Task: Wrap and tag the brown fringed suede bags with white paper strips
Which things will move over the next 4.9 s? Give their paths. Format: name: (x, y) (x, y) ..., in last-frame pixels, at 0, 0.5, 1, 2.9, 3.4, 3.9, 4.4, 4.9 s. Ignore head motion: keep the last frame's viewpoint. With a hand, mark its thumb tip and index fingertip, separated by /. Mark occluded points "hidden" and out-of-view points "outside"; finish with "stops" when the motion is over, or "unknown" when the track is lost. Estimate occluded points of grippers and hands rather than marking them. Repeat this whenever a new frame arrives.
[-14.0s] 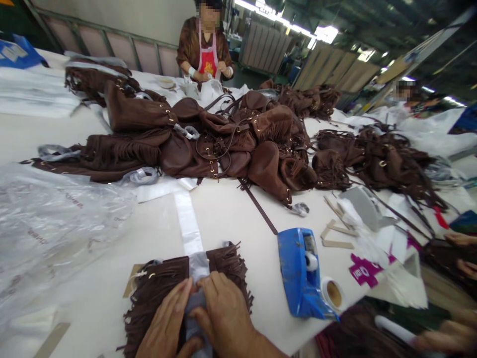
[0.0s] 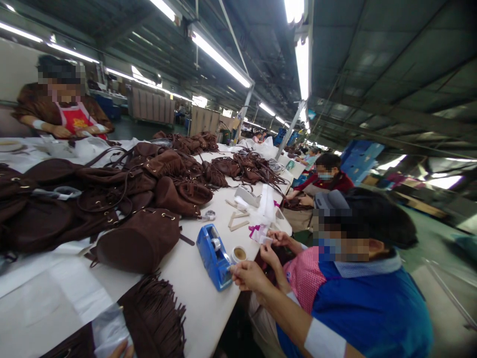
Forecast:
white paper strip: hidden hidden (112, 347) outside (112, 347) (109, 341) (114, 357) (104, 357)
piece of clear tape: (230, 270) (233, 277) (200, 314) hidden hidden hidden hidden hidden
right hand: (230, 264)/(234, 272) (231, 274)/(233, 282) (198, 313)/(201, 315) (95, 347)/(85, 322) (110, 336)/(106, 315) (72, 321)/(94, 290) (132, 332)/(123, 312) unknown

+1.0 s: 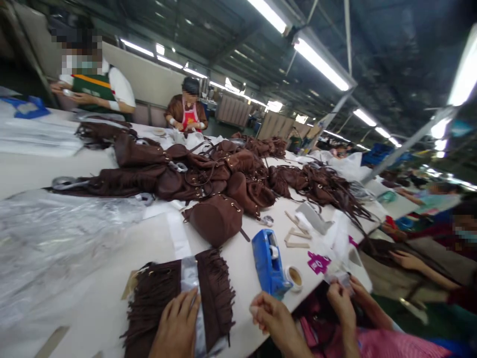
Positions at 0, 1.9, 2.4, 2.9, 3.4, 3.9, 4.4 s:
brown fringed suede bag: (180, 301) (179, 305) (182, 297) (181, 295) (185, 299) (187, 289) (162, 285)
white paper strip: (192, 288) (192, 293) (191, 287) (189, 282) (192, 296) (192, 288) (156, 293)
left hand: (184, 321)/(199, 298) (188, 315)/(198, 297) (178, 317)/(197, 297) (175, 315)/(196, 292) (179, 313)/(192, 280) (149, 320)/(150, 300) (107, 287)/(120, 255)
right hand: (253, 309)/(254, 313) (180, 280)/(178, 259) (188, 279)/(188, 262) (180, 255)/(189, 241) (202, 287)/(199, 267) unknown

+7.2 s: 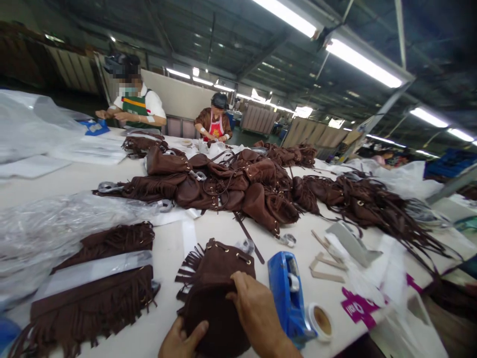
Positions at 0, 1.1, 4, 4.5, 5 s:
brown fringed suede bag: (218, 296) (223, 297) (225, 309) (232, 311) (254, 300)
left hand: (207, 315)/(198, 311) (208, 307)/(200, 302) unknown
right hand: (235, 293)/(229, 286) (247, 319)/(229, 288) (249, 329)/(239, 312) (266, 318)/(252, 311) (236, 325)/(232, 308)

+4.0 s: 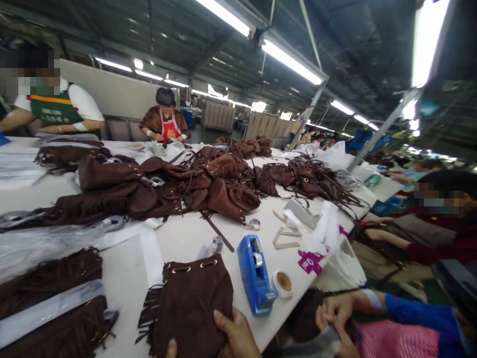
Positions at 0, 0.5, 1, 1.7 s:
brown fringed suede bag: (192, 306) (197, 305) (211, 286) (191, 310)
right hand: (217, 314)/(210, 303) (231, 299)/(221, 298) (197, 316)/(192, 302) outside

